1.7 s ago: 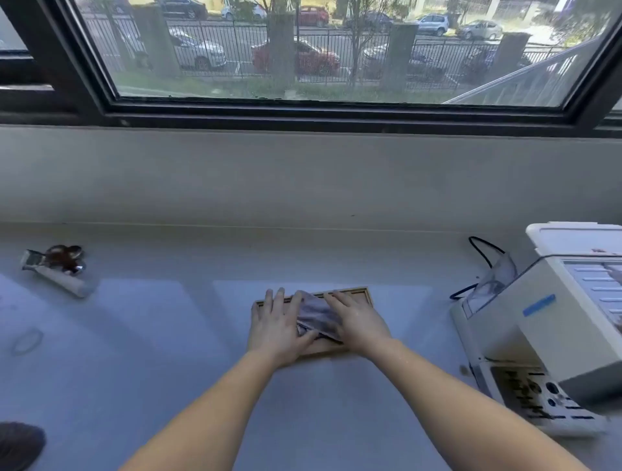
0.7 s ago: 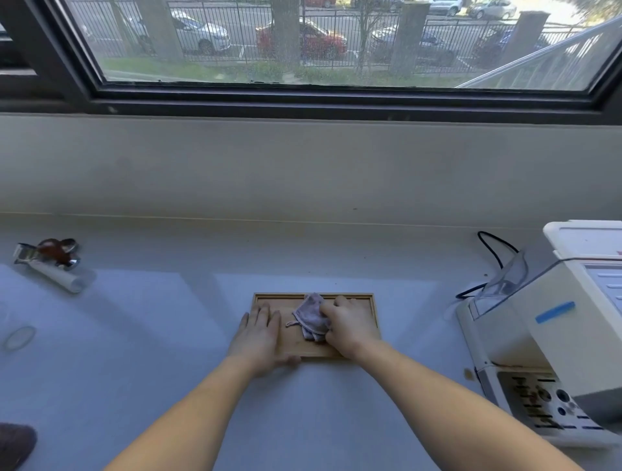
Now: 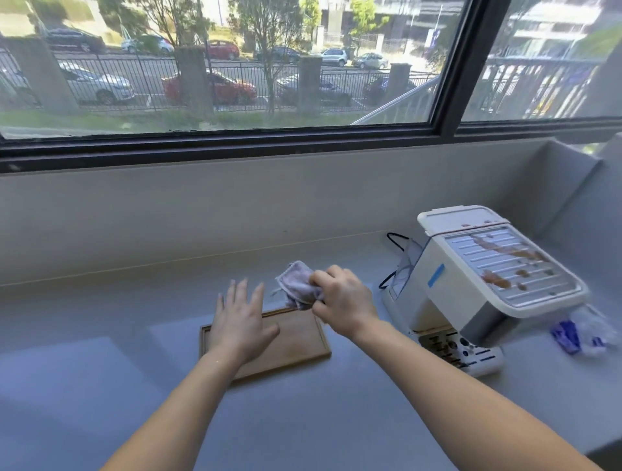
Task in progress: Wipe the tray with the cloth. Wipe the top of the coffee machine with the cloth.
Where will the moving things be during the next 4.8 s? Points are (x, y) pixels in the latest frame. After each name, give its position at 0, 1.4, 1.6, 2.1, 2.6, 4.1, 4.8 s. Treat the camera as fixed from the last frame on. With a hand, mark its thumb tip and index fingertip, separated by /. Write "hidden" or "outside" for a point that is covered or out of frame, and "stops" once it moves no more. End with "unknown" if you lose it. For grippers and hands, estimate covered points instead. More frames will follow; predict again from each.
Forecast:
grey-lilac cloth: (297, 285) (529, 265) (533, 267) (530, 276) (520, 275) (519, 250) (493, 243)
left hand: (277, 320)/(258, 278) (527, 304)/(467, 267) (513, 303)/(465, 273) (510, 303)/(471, 274) (514, 302)/(472, 273) (520, 293)/(463, 260) (547, 314)/(540, 290)
right hand: (321, 300)/(317, 287) (537, 287)/(518, 256) (546, 285)/(532, 258) (544, 298)/(532, 272) (532, 296)/(509, 271) (532, 261)/(511, 243) (503, 248)/(485, 229)

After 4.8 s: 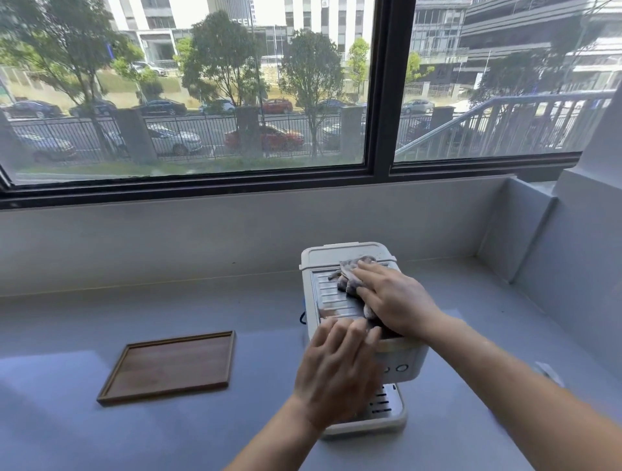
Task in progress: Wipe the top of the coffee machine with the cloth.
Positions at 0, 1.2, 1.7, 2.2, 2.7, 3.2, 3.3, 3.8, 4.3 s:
grey-lilac cloth: (354, 279) (320, 288) (323, 303) (340, 272) (347, 291) (379, 273) (357, 278) (371, 254) (319, 256)
left hand: (377, 357)/(373, 330) (364, 378)/(373, 334) (362, 373)/(370, 332) (363, 376)/(372, 334) (366, 367)/(373, 338) (352, 310)/(344, 296) (352, 311)/(346, 297) (353, 312)/(343, 296) (352, 312)/(341, 299)
right hand: (358, 285)/(351, 265) (328, 299)/(314, 288) (344, 313)/(328, 311) (340, 283)/(332, 276) (358, 305)/(345, 298) (379, 284)/(373, 279) (363, 299)/(354, 290) (379, 258)/(373, 261) (323, 258)/(314, 253)

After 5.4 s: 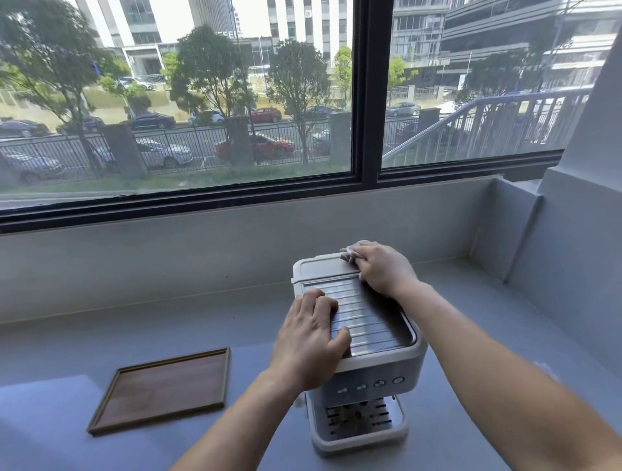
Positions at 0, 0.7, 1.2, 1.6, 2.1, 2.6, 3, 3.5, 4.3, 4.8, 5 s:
grey-lilac cloth: (354, 256) (326, 305) (305, 328) (290, 344) (374, 345) (405, 303) (356, 251) (318, 255) (300, 299) (320, 364) (334, 395)
left hand: (345, 326)/(335, 309) (304, 297)/(311, 279) (301, 293)/(309, 276) (302, 288)/(311, 276) (304, 288)/(311, 285) (362, 307)/(346, 277) (362, 306)/(346, 277) (321, 282)/(319, 272) (292, 296)/(290, 289) (315, 365)/(305, 346) (335, 408)/(322, 376)
right hand: (357, 257)/(349, 257) (332, 317)/(320, 298) (322, 347)/(304, 336) (296, 373)/(301, 378) (387, 371)/(381, 364) (406, 285)/(391, 290) (358, 238)/(362, 245) (335, 237)/(330, 229) (351, 280)/(360, 260) (354, 278)/(363, 259) (354, 279)/(356, 274)

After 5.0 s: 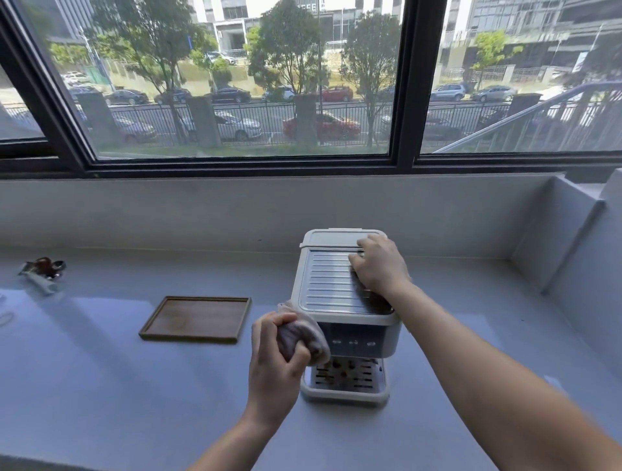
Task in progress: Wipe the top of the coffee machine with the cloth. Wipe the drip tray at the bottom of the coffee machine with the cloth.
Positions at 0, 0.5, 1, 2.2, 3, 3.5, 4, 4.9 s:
grey-lilac cloth: (303, 336) (302, 393) (311, 426) (369, 364) (361, 362) (342, 369) (347, 365) (336, 374)
left hand: (302, 345)/(297, 319) (309, 396)/(290, 363) (308, 415)/(325, 403) (313, 425)/(302, 384) (313, 425)/(301, 383) (313, 425)/(301, 383) (316, 392)/(303, 391) (316, 391)/(304, 396)
right hand: (355, 252)/(360, 249) (363, 320)/(353, 310) (292, 448)/(309, 394) (363, 369)/(368, 348) (361, 368)/(361, 356) (336, 385)/(336, 363) (348, 369)/(348, 353) (334, 377)/(330, 358)

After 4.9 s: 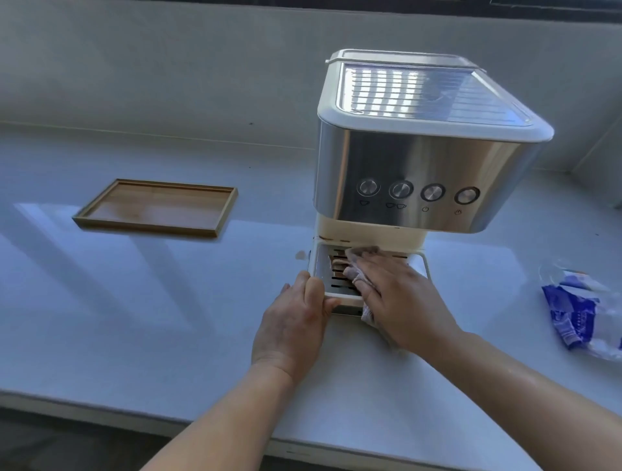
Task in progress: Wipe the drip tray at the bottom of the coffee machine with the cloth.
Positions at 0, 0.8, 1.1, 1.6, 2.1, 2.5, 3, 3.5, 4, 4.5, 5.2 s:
grey-lilac cloth: (362, 275) (321, 265) (363, 264) (379, 267) (353, 268) (360, 262) (385, 268) (349, 277) (323, 264) (345, 284) (326, 254)
left hand: (334, 294)/(315, 301) (334, 293)/(314, 300) (336, 292)/(316, 299) (334, 292)/(315, 300) (335, 293)/(313, 298) (335, 293)/(315, 298) (331, 294)/(314, 298) (334, 295)/(313, 301) (324, 294)/(312, 302) (308, 299)/(307, 266) (318, 240)/(324, 238)
right hand: (360, 278)/(354, 255) (312, 242)/(317, 248) (350, 245)/(354, 254) (380, 273)/(372, 254) (355, 276)/(346, 255) (360, 266)/(351, 247) (390, 273)/(376, 251) (353, 287)/(343, 271) (327, 267)/(316, 247) (407, 280)/(420, 253) (407, 281)/(420, 252)

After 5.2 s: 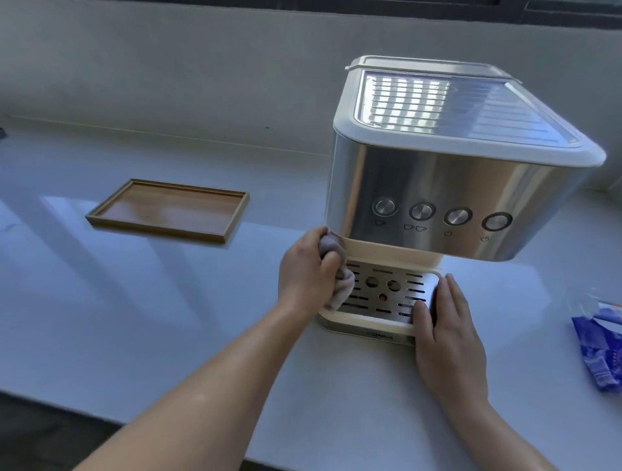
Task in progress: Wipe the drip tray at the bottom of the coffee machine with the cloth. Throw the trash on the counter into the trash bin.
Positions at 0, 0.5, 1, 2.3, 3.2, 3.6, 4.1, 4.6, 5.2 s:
grey-lilac cloth: (335, 269) (315, 303) (304, 285) (411, 394) (403, 410) (425, 296) (392, 390) (366, 407) (176, 298)
left hand: (328, 254)/(334, 252) (308, 289)/(325, 274) (300, 273)/(305, 275) (412, 414)/(401, 359) (395, 425)/(391, 377) (349, 354)/(337, 291) (342, 368)/(352, 302) (349, 421)/(357, 391) (150, 316)/(167, 289)
right hand: (421, 303)/(437, 273) (423, 303)/(437, 273) (422, 303)/(437, 273) (458, 306)/(455, 286) (438, 444)/(413, 406) (430, 331)/(422, 321) (421, 437)/(391, 382) (382, 424)/(366, 390) (188, 307)/(182, 279)

